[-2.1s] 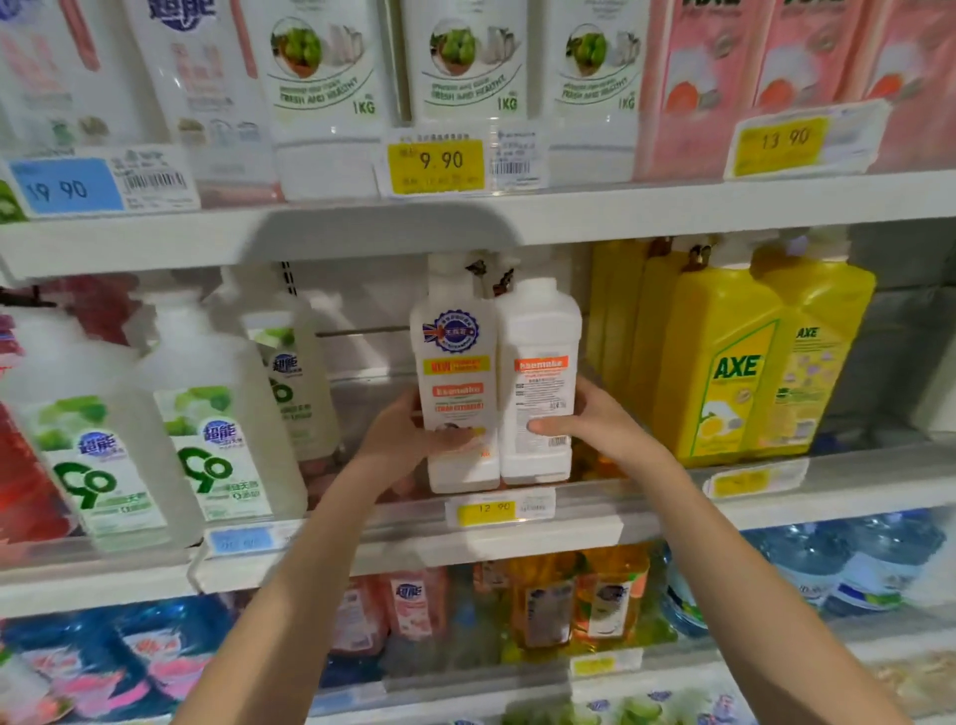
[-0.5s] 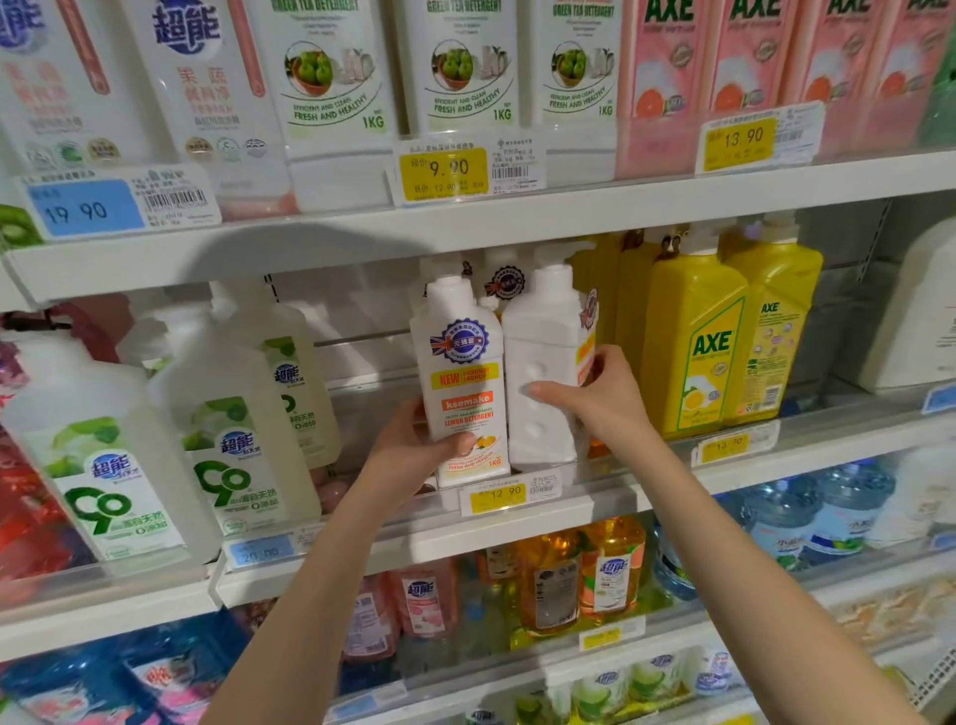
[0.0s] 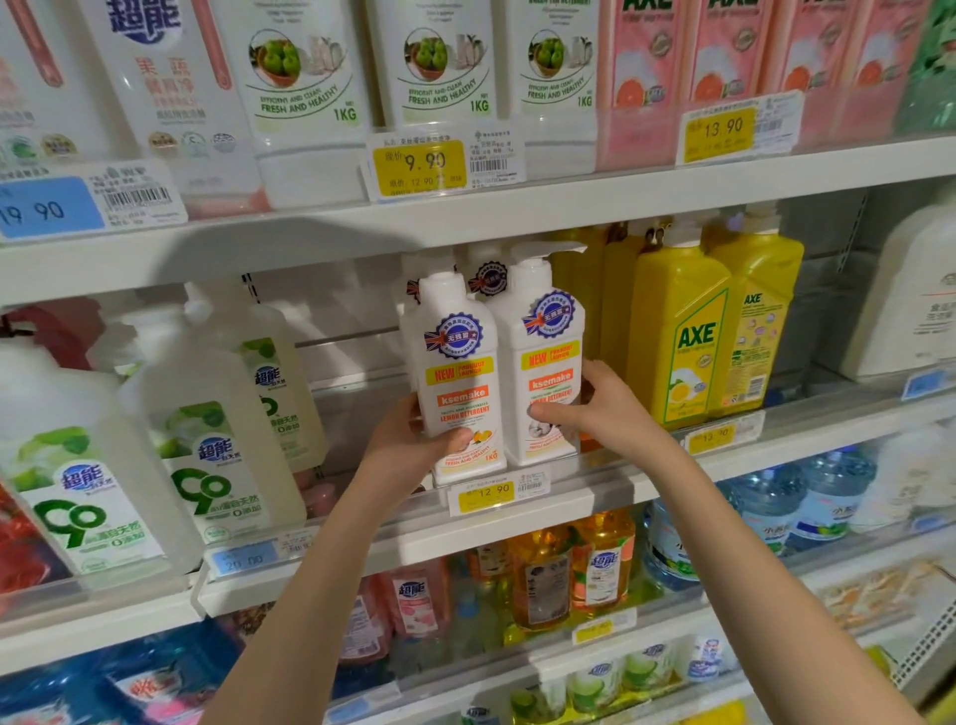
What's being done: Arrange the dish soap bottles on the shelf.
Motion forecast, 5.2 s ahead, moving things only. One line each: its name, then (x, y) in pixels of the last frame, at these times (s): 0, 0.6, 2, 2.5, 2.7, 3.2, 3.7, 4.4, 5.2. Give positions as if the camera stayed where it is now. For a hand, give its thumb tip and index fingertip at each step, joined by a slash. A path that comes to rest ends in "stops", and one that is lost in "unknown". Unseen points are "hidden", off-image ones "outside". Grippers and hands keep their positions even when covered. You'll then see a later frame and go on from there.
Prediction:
yellow AXE pump bottle with promotional sticker: (754, 317) (754, 317) (754, 317) (746, 317) (744, 320) (751, 323) (738, 329) (723, 330) (711, 333)
left hand: (471, 436)/(454, 404) (471, 436)/(452, 405) (678, 422)/(657, 375) (694, 363)/(662, 335) (689, 360)/(657, 339) (683, 358)/(638, 335) (682, 363)/(644, 343) (682, 371)/(649, 349) (691, 370)/(653, 347)
right hand: (533, 406)/(543, 375) (521, 408)/(524, 371) (754, 358)/(764, 347) (742, 337)/(740, 316) (745, 339)/(736, 317) (743, 340)/(775, 328) (747, 335)/(757, 313) (748, 343)/(763, 303) (735, 356)/(752, 333)

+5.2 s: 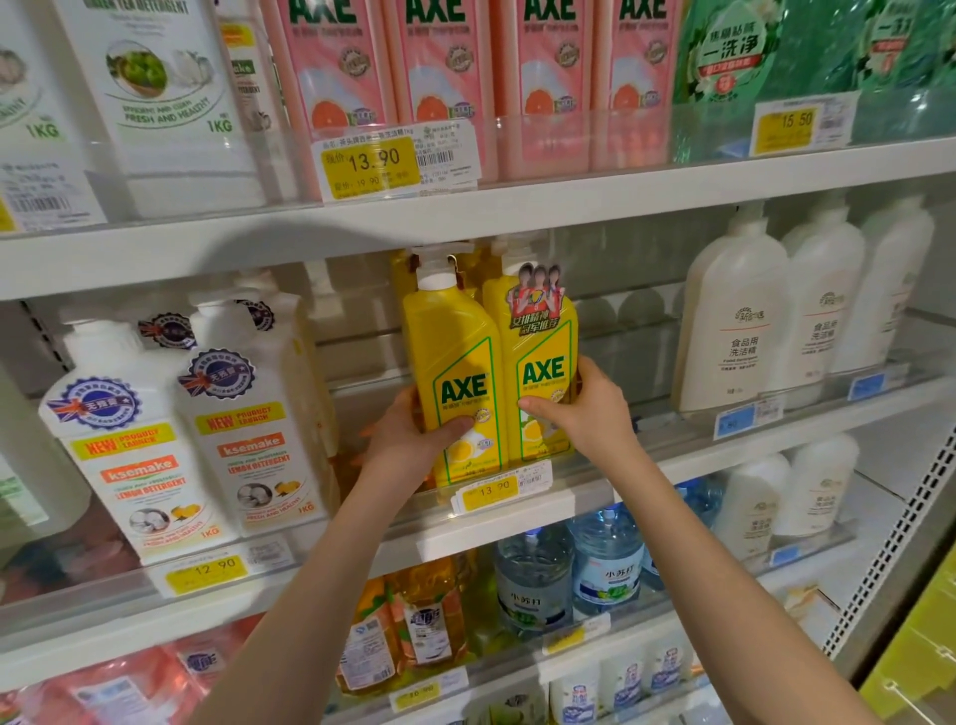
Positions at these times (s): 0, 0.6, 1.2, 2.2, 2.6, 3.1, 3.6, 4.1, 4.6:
yellow AXE pump bottle with promotional sticker: (536, 366) (534, 360) (556, 359) (556, 359) hidden hidden hidden hidden hidden
orange dish soap pump bottle: (366, 641) (366, 641) (366, 641) (353, 630) (345, 635) (323, 648) (332, 639) (346, 627) (350, 618)
left hand: (471, 416)/(442, 389) (459, 427)/(447, 420) (375, 654)/(377, 618) (353, 628)/(327, 574) (349, 628)/(311, 581) (326, 678)/(308, 636) (350, 645)/(305, 588) (373, 637)/(307, 580) (369, 632)/(308, 583)
right hand: (521, 400)/(548, 372) (545, 416)/(559, 397) (459, 611)/(460, 593) (365, 665)/(377, 597) (358, 657)/(366, 590) (339, 665)/(348, 613) (403, 625)/(421, 573) (415, 623)/(415, 564) (414, 626)/(415, 565)

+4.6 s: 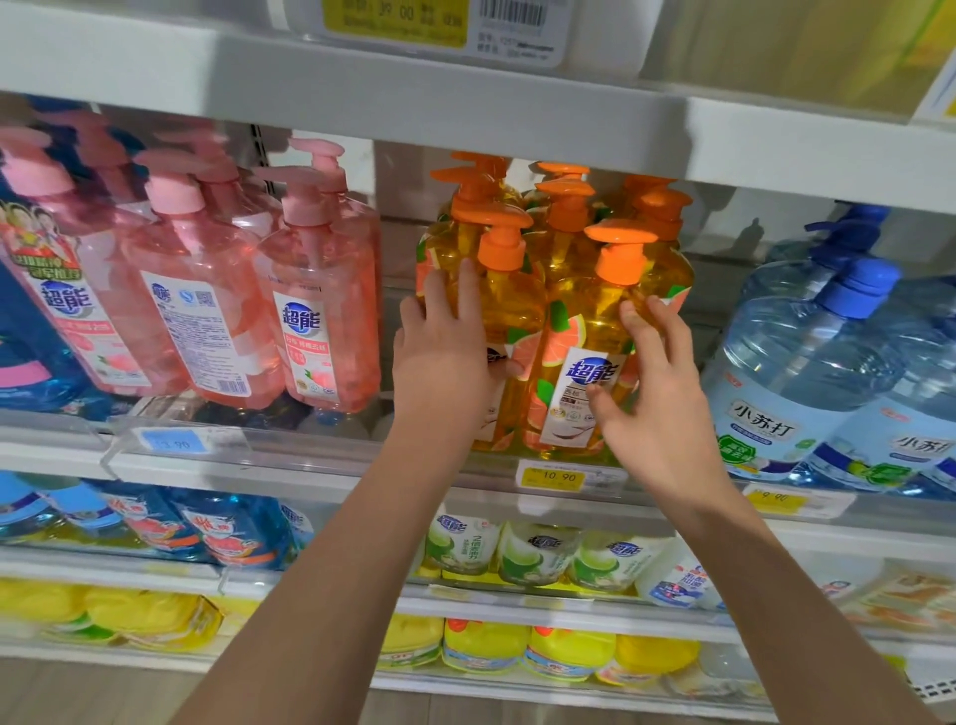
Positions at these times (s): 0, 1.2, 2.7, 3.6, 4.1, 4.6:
orange dish soap pump bottle: (596, 359) (569, 352) stops
pink dish soap pump bottle: (205, 311) (201, 305) (217, 322) (238, 304) (231, 303) (228, 304)
left hand: (520, 369)/(456, 271) (185, 290)/(119, 208) (216, 329)/(149, 272) (224, 320)/(177, 247) (183, 311)/(162, 237) (191, 322)/(166, 243)
right hand: (590, 384)/(622, 299) (295, 336)/(310, 229) (328, 338)/(315, 233) (340, 310)/(363, 226) (342, 311)/(361, 231) (340, 325)/(355, 221)

